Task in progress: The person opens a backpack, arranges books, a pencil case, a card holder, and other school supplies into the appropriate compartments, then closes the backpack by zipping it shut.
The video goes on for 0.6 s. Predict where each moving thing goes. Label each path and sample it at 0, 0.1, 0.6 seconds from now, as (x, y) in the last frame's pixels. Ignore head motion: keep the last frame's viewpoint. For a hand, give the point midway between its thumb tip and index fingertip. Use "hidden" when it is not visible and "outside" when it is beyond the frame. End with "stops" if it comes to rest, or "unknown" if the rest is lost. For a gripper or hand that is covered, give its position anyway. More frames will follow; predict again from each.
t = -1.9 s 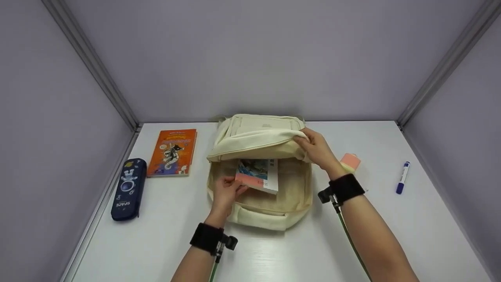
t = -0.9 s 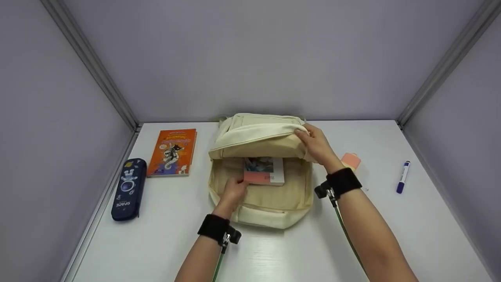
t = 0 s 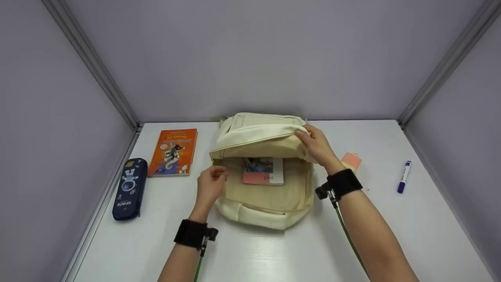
left hand: (227, 170) (216, 167) (193, 168)

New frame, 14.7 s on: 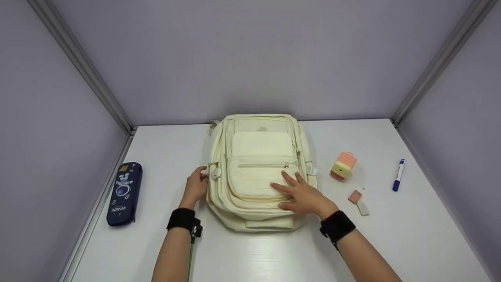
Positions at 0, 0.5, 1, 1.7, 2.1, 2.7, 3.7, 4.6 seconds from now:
left hand: (209, 171) (210, 174) (209, 172) (210, 184) (209, 193) (218, 208) (240, 216) (259, 215)
right hand: (275, 193) (273, 192) (271, 185) (270, 181) stops

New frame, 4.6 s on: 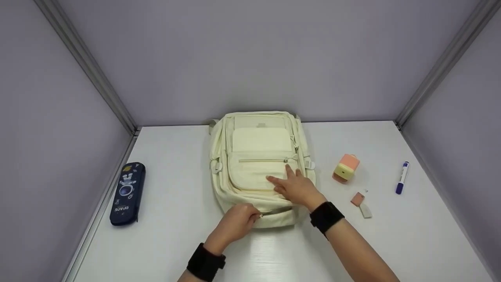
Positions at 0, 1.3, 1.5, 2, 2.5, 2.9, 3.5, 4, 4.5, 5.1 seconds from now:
left hand: (261, 216) (258, 208) (253, 205) (252, 197) (243, 196) (243, 198) (243, 199) (270, 203) (281, 203) (281, 203)
right hand: (272, 181) (259, 213) (259, 209) (264, 213) (278, 211) (292, 210) (315, 200) (312, 201) (310, 203) (320, 197)

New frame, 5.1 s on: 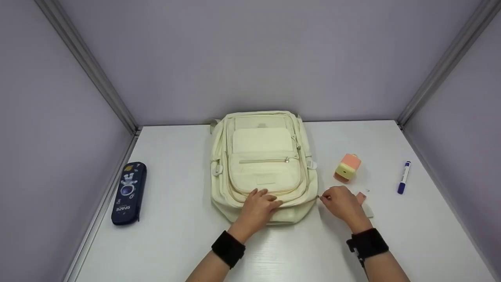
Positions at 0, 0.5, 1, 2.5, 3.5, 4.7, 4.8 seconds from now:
left hand: (282, 204) (280, 208) (278, 209) (273, 206) (267, 207) (270, 198) unknown
right hand: (321, 197) (322, 192) (324, 180) (317, 161) (301, 152) (307, 170) (307, 173)

